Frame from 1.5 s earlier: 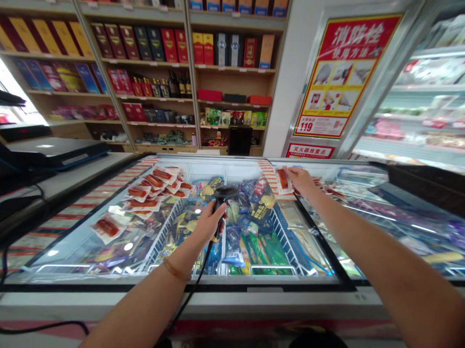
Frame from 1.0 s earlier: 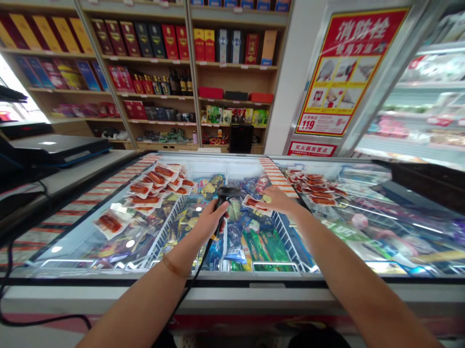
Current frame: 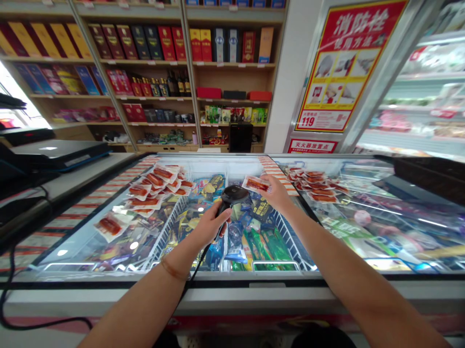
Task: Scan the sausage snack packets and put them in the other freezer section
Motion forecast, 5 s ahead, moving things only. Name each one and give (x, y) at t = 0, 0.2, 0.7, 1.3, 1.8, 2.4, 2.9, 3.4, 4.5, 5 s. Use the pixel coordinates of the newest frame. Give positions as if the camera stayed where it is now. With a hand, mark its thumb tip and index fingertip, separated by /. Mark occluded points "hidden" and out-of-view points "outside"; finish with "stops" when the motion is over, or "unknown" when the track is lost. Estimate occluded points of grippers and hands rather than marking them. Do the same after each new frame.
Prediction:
black handheld barcode scanner: (231, 198) (229, 196) (123, 193) (45, 217) (201, 189) (215, 193) (213, 192) (216, 193) (227, 194) (151, 191)
red sausage snack packet: (256, 185) (258, 187) (208, 174) (153, 179) hidden hidden hidden hidden hidden hidden
red sausage snack packet: hidden hidden hidden hidden hidden (318, 186) (256, 188) (254, 193) (255, 182) (237, 185)
left hand: (235, 209)/(229, 212) (234, 207)/(228, 210) (136, 194)/(136, 202) (58, 217)/(67, 227) (208, 190)/(204, 200) (221, 196)/(215, 203) (219, 196)/(214, 203) (221, 198)/(215, 204) (232, 209)/(225, 211) (160, 195)/(159, 202)
right hand: (258, 190)/(259, 180) (259, 191)/(258, 182) (211, 179)/(210, 171) (147, 183)/(153, 178) (275, 184)/(273, 179) (311, 185)/(310, 186) (253, 186)/(253, 187) (258, 194)/(262, 188) (256, 187)/(258, 180) (241, 187)/(239, 179)

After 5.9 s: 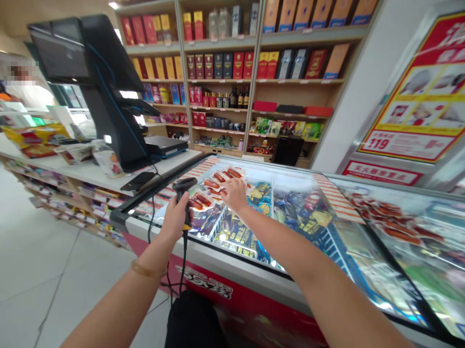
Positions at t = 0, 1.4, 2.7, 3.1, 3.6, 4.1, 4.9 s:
black handheld barcode scanner: (183, 190) (286, 198) (302, 204) (298, 201) (299, 202) (302, 202) (291, 195)
red sausage snack packet: (221, 192) (209, 197) stops
left hand: (192, 191)/(187, 199) (294, 202)/(283, 207) (307, 216)/(296, 216) (304, 212)/(292, 214) (305, 215)/(294, 213) (306, 215)/(295, 215) (299, 203)/(287, 208)
right hand: (222, 192)/(220, 186) (313, 200)/(314, 202) (317, 203)/(320, 196) stops

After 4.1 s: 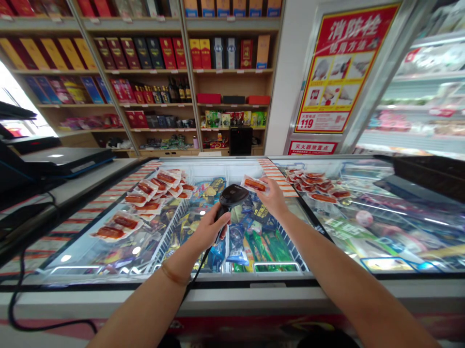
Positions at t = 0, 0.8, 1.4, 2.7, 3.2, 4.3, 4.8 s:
black handheld barcode scanner: (231, 198) (216, 194) (88, 209) (204, 190) (213, 197) stops
red sausage snack packet: (254, 184) (258, 186) (180, 178) hidden hidden hidden hidden
red sausage snack packet: hidden hidden hidden (322, 197) (320, 200) (231, 186) (232, 183)
left hand: (233, 213)/(229, 214) (223, 203)/(218, 209) (94, 219)/(103, 226) (211, 193)/(208, 201) (218, 203)/(214, 209) stops
right hand: (257, 189)/(258, 181) (259, 189)/(261, 181) (181, 179)/(185, 174) (282, 188)/(280, 185) (316, 197)/(323, 198) (235, 192)/(230, 184) (238, 188)/(233, 180)

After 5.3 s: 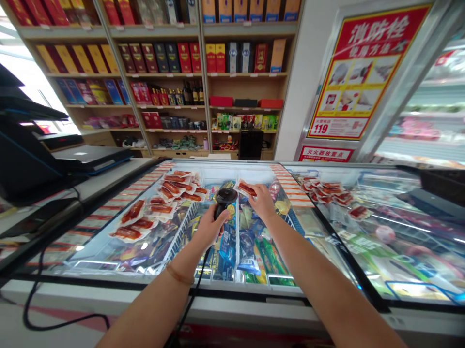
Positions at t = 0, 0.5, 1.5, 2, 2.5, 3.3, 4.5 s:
black handheld barcode scanner: (195, 197) (155, 193) (218, 193) (233, 202) (234, 204) (228, 199) (135, 205)
red sausage snack packet: (247, 189) (192, 178) hidden hidden hidden hidden hidden
red sausage snack packet: (358, 212) (358, 212) (358, 212) (360, 213) (342, 206) (256, 193) (218, 192)
right hand: (252, 195)/(246, 187) (196, 183)/(192, 177) (289, 193)/(288, 184) (352, 214)/(360, 215) (338, 207)/(348, 206) (258, 197)/(255, 190) (230, 195)/(226, 188)

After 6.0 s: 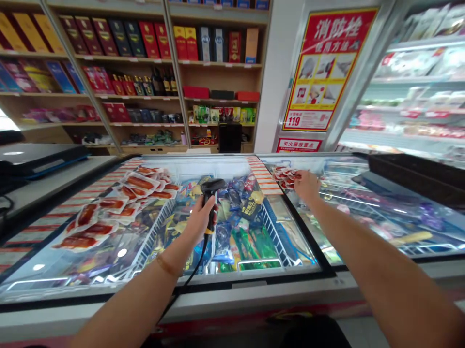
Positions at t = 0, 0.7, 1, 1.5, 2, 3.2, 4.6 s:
black handheld barcode scanner: (211, 190) (210, 190) (210, 191) (210, 193) (214, 196) (217, 196) (88, 195)
red sausage snack packet: hidden (288, 175) (267, 179) (231, 198) (237, 193) (238, 183) (149, 208)
left hand: (218, 196)/(213, 203) (217, 198)/(211, 206) (215, 197)/(211, 203) (215, 199)/(211, 204) (220, 205)/(215, 208) (221, 209)/(216, 210) (97, 203)/(102, 210)
right hand: (298, 180)/(297, 174) (288, 179)/(288, 180) (265, 181)/(265, 181) (235, 196)/(230, 187) (235, 195)/(235, 192) (239, 186)/(236, 184) (152, 216)/(149, 212)

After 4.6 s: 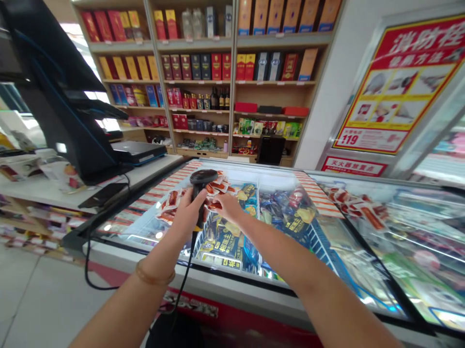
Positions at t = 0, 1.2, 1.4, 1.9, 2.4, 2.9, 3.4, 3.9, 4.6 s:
black handheld barcode scanner: (201, 183) (284, 199) (281, 197) (288, 202) (291, 202) (290, 202) (227, 177) (179, 178) (277, 191)
red sausage snack packet: (373, 217) (371, 207) (341, 196) (315, 200) (320, 194) (317, 196) (264, 186) (217, 181) (230, 223)
left hand: (209, 189)/(204, 195) (294, 206)/(281, 209) (291, 205)/(279, 209) (296, 212)/(283, 214) (297, 213)/(286, 216) (297, 213)/(285, 215) (238, 180)/(229, 186) (189, 178)/(184, 187) (286, 194)/(276, 200)
right hand: (215, 209)/(213, 204) (354, 208)/(367, 211) (326, 193)/(330, 193) (308, 196)/(308, 198) (315, 193)/(316, 195) (312, 194)/(314, 198) (258, 180)/(264, 185) (212, 183)/(220, 180) (346, 204)/(345, 200)

